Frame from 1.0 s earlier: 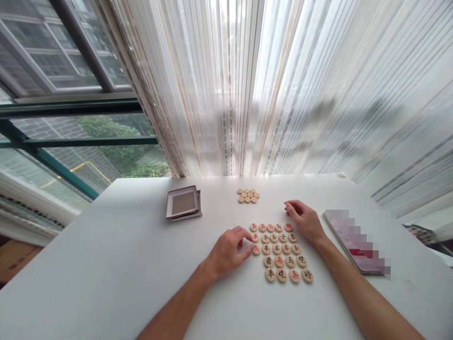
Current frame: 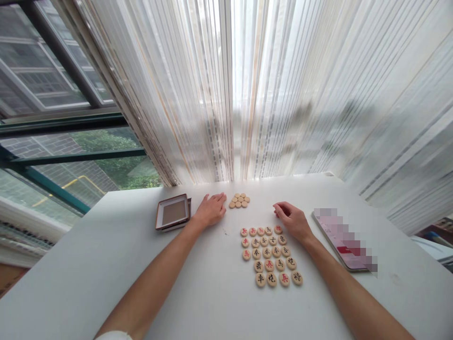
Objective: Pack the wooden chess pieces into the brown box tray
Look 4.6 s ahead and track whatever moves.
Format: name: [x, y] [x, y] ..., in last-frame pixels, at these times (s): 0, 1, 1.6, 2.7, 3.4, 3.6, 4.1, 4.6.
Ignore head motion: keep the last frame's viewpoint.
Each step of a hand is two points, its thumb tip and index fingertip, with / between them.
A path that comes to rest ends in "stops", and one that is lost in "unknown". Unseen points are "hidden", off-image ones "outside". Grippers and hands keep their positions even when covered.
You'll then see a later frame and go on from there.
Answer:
left hand: [224, 206]/[228, 197] [243, 236]/[245, 233] [244, 244]/[244, 237] [243, 239]/[245, 238] [245, 244]/[246, 235] stops
right hand: [276, 206]/[274, 208] [250, 245]/[243, 235] [249, 247]/[243, 236] [251, 248]/[241, 234] [252, 246]/[244, 235] stops

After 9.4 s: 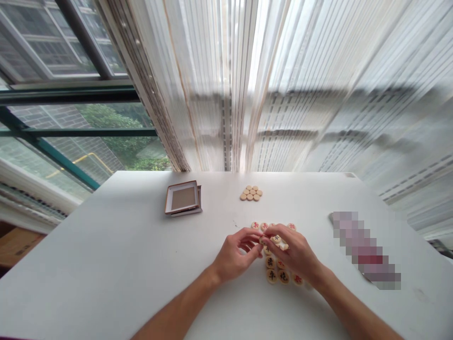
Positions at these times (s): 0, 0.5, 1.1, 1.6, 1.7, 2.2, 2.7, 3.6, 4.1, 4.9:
left hand: [265, 246]/[265, 237] [263, 243]/[262, 234] [262, 241]/[260, 234] [262, 240]/[259, 237] [261, 240]/[259, 236] [259, 238]/[260, 235] [262, 243]/[260, 234] [263, 247]/[263, 235] [262, 244]/[261, 235] [260, 239]/[259, 237]
right hand: [266, 238]/[265, 237] [270, 241]/[263, 236] [265, 246]/[260, 236] [265, 247]/[258, 238] [265, 247]/[258, 237] [266, 246]/[258, 235] [267, 245]/[260, 235] [268, 240]/[263, 237] [269, 244]/[261, 237] [265, 248]/[259, 238]

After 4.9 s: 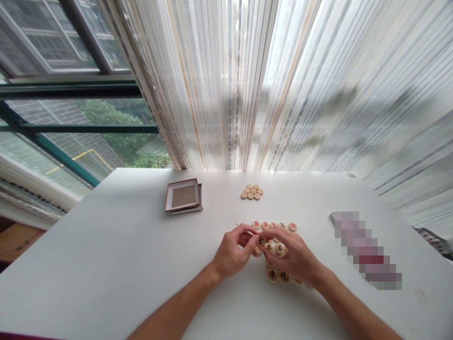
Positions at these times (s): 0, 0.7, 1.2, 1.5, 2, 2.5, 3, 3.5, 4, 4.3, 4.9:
wooden chess piece with black character: [262, 240] [262, 237] [263, 238] [262, 239] [261, 242] [261, 242] [261, 243] [259, 240] [253, 231] [250, 229] [246, 226]
left hand: [261, 238]/[260, 236] [262, 242]/[262, 233] [265, 246]/[263, 235] [265, 250]/[265, 237] [264, 252]/[263, 237] [263, 251]/[263, 236] [262, 251]/[261, 238] [264, 248]/[262, 237] [258, 234]/[251, 230] [253, 228]/[249, 226] [253, 232]/[250, 221]
right hand: [265, 247]/[260, 237] [269, 242]/[261, 234] [267, 241]/[265, 237] [266, 242]/[266, 240] [267, 241]/[264, 241] [270, 242]/[264, 241] [269, 243]/[264, 243] [267, 242]/[263, 240] [290, 215]/[287, 211] [298, 203]/[297, 202] [298, 200]/[297, 201]

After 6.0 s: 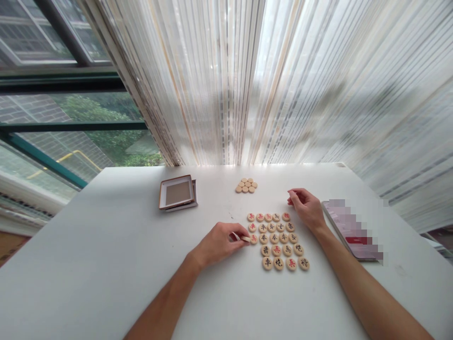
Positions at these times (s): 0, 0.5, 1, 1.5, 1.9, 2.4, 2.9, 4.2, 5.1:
wooden chess piece with black character: [246, 238] [248, 242] [250, 246] [252, 254] [254, 255] [253, 257] [255, 253] stops
left hand: [248, 242]/[250, 240] [242, 226]/[249, 218] [252, 249]/[251, 247] [254, 256]/[253, 254] [254, 257]/[254, 250] [249, 261]/[257, 258] [253, 262]/[259, 253] [252, 258]/[257, 250] [242, 205]/[247, 201]

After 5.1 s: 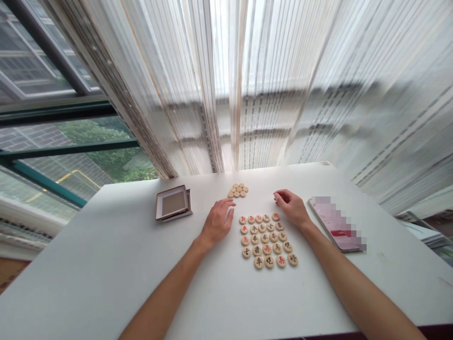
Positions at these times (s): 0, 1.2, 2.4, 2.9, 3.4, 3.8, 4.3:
wooden chess piece with red character: [231, 195] [230, 199] hidden [243, 222] [242, 221] [240, 227] [233, 275]
left hand: [232, 209]/[237, 204] [236, 199]/[237, 197] [245, 224]/[245, 220] [245, 226]/[243, 219] [245, 226]/[240, 220] [243, 235]/[242, 226] [232, 283]/[234, 271]
right hand: [275, 194]/[274, 195] [268, 202]/[266, 200] [249, 229]/[242, 222] [252, 226]/[240, 217] [249, 224]/[242, 219] [246, 235]/[241, 226] [235, 286]/[234, 266]

